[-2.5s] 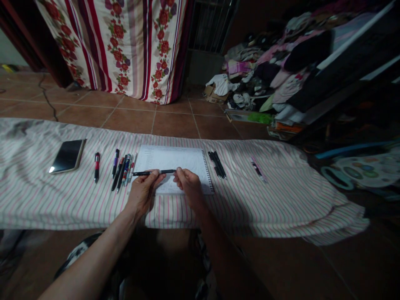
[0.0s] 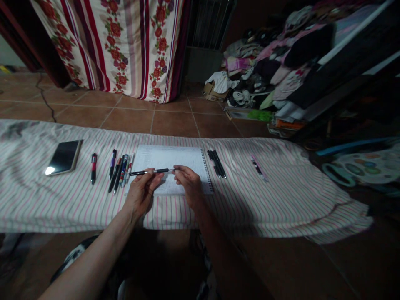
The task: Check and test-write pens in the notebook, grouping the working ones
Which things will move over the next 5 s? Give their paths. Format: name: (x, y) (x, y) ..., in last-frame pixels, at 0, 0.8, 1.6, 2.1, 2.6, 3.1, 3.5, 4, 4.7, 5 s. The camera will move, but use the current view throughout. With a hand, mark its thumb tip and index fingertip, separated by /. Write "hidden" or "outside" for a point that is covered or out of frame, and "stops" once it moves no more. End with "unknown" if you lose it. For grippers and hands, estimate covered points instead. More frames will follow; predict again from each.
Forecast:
small pen tip cone: (172, 171) (174, 169) (179, 175) stops
right hand: (176, 171)/(174, 167) (177, 170)/(176, 168) (185, 168)/(185, 167) (188, 170)/(188, 169) (184, 175)/(182, 174) (182, 177)/(178, 175) (182, 176)/(179, 175) (184, 177)/(181, 177) (187, 177)/(183, 174) (186, 172)/(183, 170)

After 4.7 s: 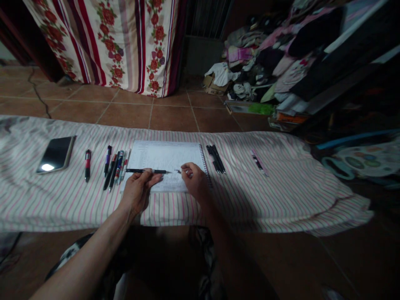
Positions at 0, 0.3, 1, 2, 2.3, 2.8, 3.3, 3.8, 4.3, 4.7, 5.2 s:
black and clear pen body: (146, 171) (146, 170) (146, 169) (130, 167) (122, 168) (133, 169) (139, 170) (144, 170) (149, 173) (148, 172) (147, 171)
thin ink refill: (169, 172) (169, 171) (170, 169) (174, 164) (179, 161) (172, 163) (171, 169) stops
black pen grip sleeve: (160, 172) (161, 171) (161, 169) (144, 165) (137, 166) (148, 169) (153, 170) (159, 172) (164, 176) (162, 174) (161, 173)
left hand: (151, 171)/(151, 172) (151, 171)/(151, 172) (151, 170)/(151, 172) (136, 167)/(137, 168) (128, 168)/(131, 167) (138, 169)/(139, 171) (145, 170)/(144, 172) (153, 171)/(151, 170) (160, 175)/(158, 172) (157, 173)/(154, 171) (152, 171)/(152, 173)
right hand: (185, 173)/(181, 169) (184, 168)/(180, 166) (172, 169)/(169, 170) (188, 164)/(185, 164) (193, 162)/(190, 162) (184, 163)/(181, 165) (184, 161)/(180, 160) (176, 166)/(166, 174) (175, 168)/(164, 174) (168, 173)/(165, 173) (166, 174)/(165, 171)

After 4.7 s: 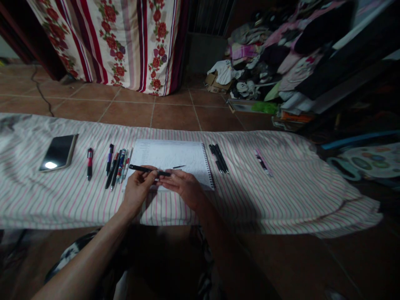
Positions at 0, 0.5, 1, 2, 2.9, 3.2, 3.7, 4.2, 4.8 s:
black and clear pen body: (150, 171) (149, 170) (152, 180) (142, 178) (121, 196) (117, 202) (119, 208) (131, 201) (141, 179)
black pen grip sleeve: (165, 173) (164, 172) (164, 178) (141, 168) (74, 199) (43, 218) (29, 238) (77, 207) (166, 161)
left hand: (160, 172)/(157, 170) (155, 170)/(155, 173) (153, 185)/(153, 193) (148, 180)/(144, 180) (125, 191)/(124, 192) (118, 199)/(127, 196) (116, 209)/(121, 222) (128, 204)/(138, 207) (140, 182)/(147, 186)
right hand: (171, 173)/(167, 173) (169, 174)/(167, 170) (168, 181)/(166, 177) (188, 167)/(185, 162) (132, 225)/(131, 220) (129, 215)/(132, 206) (123, 197)/(132, 186) (140, 180)/(145, 178) (182, 161)/(178, 157)

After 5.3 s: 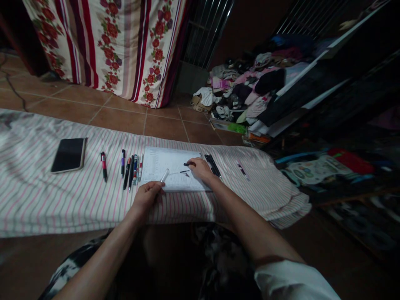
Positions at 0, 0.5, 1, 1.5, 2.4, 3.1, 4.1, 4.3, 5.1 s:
black and clear pen body: (163, 179) (160, 183) (159, 184) (160, 183) (161, 184) (166, 186) (168, 189) stops
thin ink refill: (180, 172) (180, 172) (179, 172) (175, 169) (195, 158) (192, 164) (191, 167) (191, 166) (180, 176)
black pen grip sleeve: (188, 164) (189, 172) stops
left hand: (164, 182)/(164, 186) (162, 185)/(162, 189) (162, 186)/(161, 193) (162, 186)/(162, 191) (163, 187)/(163, 191) (168, 194)/(167, 191) (169, 195)/(170, 193) stops
right hand: (191, 166)/(187, 164) (193, 167)/(189, 164) (188, 170)/(185, 170) (179, 170)/(176, 171) (194, 157)/(193, 156) (193, 162)/(189, 164) (190, 165)/(187, 168) (190, 165)/(186, 168) (178, 179)/(173, 177)

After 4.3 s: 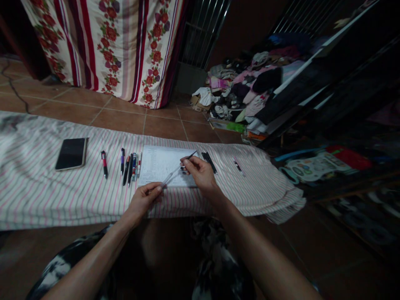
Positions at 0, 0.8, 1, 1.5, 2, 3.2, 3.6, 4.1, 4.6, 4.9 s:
thin ink refill: (186, 161) (175, 171) (171, 173) (165, 168) (171, 170) (171, 172) (171, 171) (171, 171) stops
left hand: (165, 189)/(166, 187) (165, 188)/(167, 188) (165, 187)/(167, 187) (161, 184)/(163, 182) (166, 182)/(169, 183) (169, 183)/(169, 186) (169, 183)/(169, 185) (168, 184)/(169, 185) (170, 184)/(170, 185) (172, 184)/(172, 187)
right hand: (184, 160)/(181, 163) (173, 173)/(169, 172) (173, 174)/(170, 167) (195, 177)/(194, 175) (191, 175)/(187, 173) (182, 170)/(182, 172) (182, 169)/(182, 171) (182, 168)/(182, 169) (183, 164)/(181, 164) (187, 163)/(187, 164)

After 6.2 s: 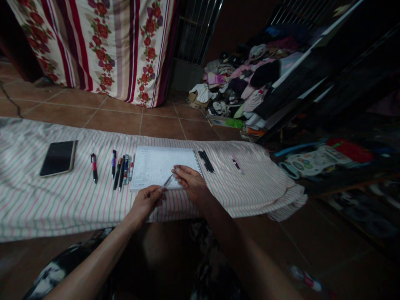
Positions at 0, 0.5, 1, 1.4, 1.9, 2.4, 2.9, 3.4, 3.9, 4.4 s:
black and clear pen body: (165, 185) (165, 185) (164, 185) (165, 184) (164, 183) (162, 183) (158, 182) stops
black pen grip sleeve: (175, 172) (173, 172) (176, 170) (175, 170) (175, 169) (174, 169) (179, 168) (179, 167) (179, 167) (188, 164)
left hand: (166, 189)/(166, 194) (165, 189)/(166, 194) (166, 189)/(167, 193) (166, 189)/(168, 189) (165, 188)/(167, 189) (164, 189)/(166, 188) (159, 187)/(162, 186) (158, 188)/(160, 189) stops
right hand: (175, 170)/(175, 168) (174, 171)/(173, 169) (172, 174)/(170, 172) (172, 174)/(171, 170) (172, 174)/(170, 170) (170, 175)/(168, 172) (184, 166)/(182, 164) (182, 169)/(179, 168) (181, 168)/(179, 168) (189, 164)/(190, 161)

